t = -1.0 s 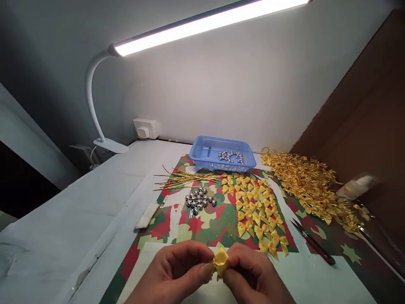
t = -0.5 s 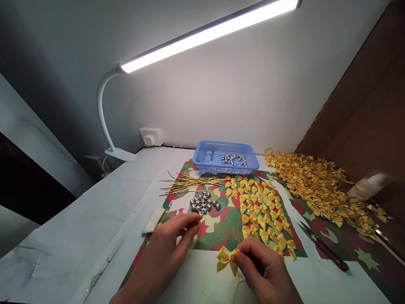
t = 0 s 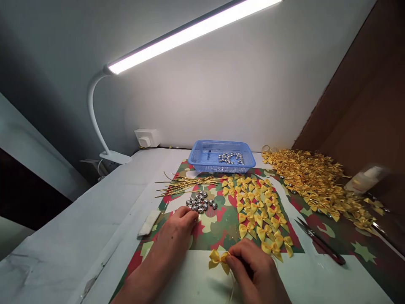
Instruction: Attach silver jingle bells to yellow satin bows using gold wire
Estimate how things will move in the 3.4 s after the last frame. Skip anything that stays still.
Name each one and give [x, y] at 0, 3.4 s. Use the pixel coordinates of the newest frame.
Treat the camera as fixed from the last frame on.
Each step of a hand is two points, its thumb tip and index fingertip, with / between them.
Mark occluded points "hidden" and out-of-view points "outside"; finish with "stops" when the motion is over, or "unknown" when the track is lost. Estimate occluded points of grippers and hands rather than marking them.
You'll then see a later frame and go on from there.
yellow satin bow: [220, 260] [219, 251]
silver jingle bell: [198, 220] [217, 267]
thin gold wire: [232, 292] [230, 276]
left hand: [193, 217]/[201, 227] [213, 248]/[211, 256]
right hand: [230, 253]/[227, 269] [238, 263]/[233, 278]

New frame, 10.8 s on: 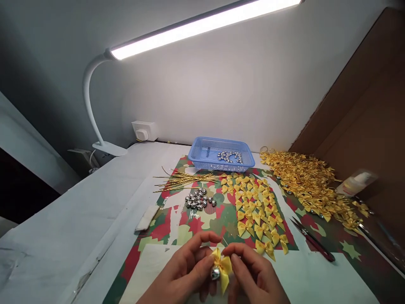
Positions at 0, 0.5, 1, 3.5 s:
thin gold wire: [225, 243] hidden hidden [222, 262]
left hand: [221, 252]/[222, 243] [222, 253]/[220, 262] [217, 256]/[221, 269] [226, 246]/[228, 236]

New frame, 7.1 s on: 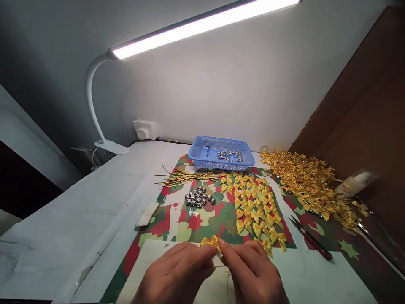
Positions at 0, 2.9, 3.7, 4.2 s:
yellow satin bow: [212, 245] [211, 244] [210, 248] [204, 252]
silver jingle bell: hidden [211, 251] [208, 256] [205, 261]
thin gold wire: [224, 269] [221, 271] [212, 270] [209, 273]
left hand: [205, 267]/[216, 257] [208, 266]/[215, 279] [205, 254]/[205, 276] [203, 258]/[203, 278]
right hand: [228, 257]/[220, 241] [231, 262]/[223, 273] [221, 242]/[215, 250] [218, 248]/[212, 254]

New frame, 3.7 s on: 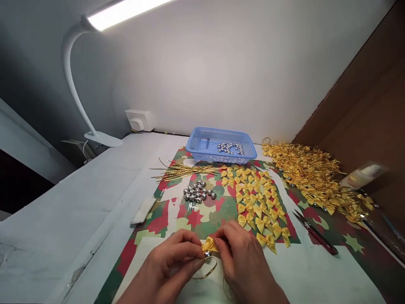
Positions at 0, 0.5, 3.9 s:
thin gold wire: [212, 269] [209, 272] [221, 269]
right hand: [221, 239]/[215, 247] [219, 244]/[212, 251] [236, 252]/[219, 248]

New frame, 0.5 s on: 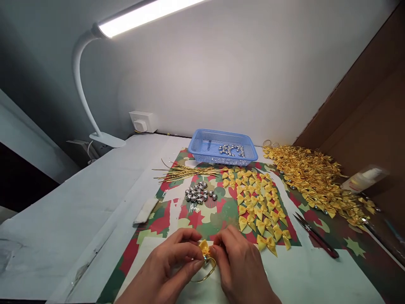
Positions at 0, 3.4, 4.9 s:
thin gold wire: [211, 272] [223, 268] [210, 270]
right hand: [220, 245]/[213, 252] [237, 252]/[220, 247] unknown

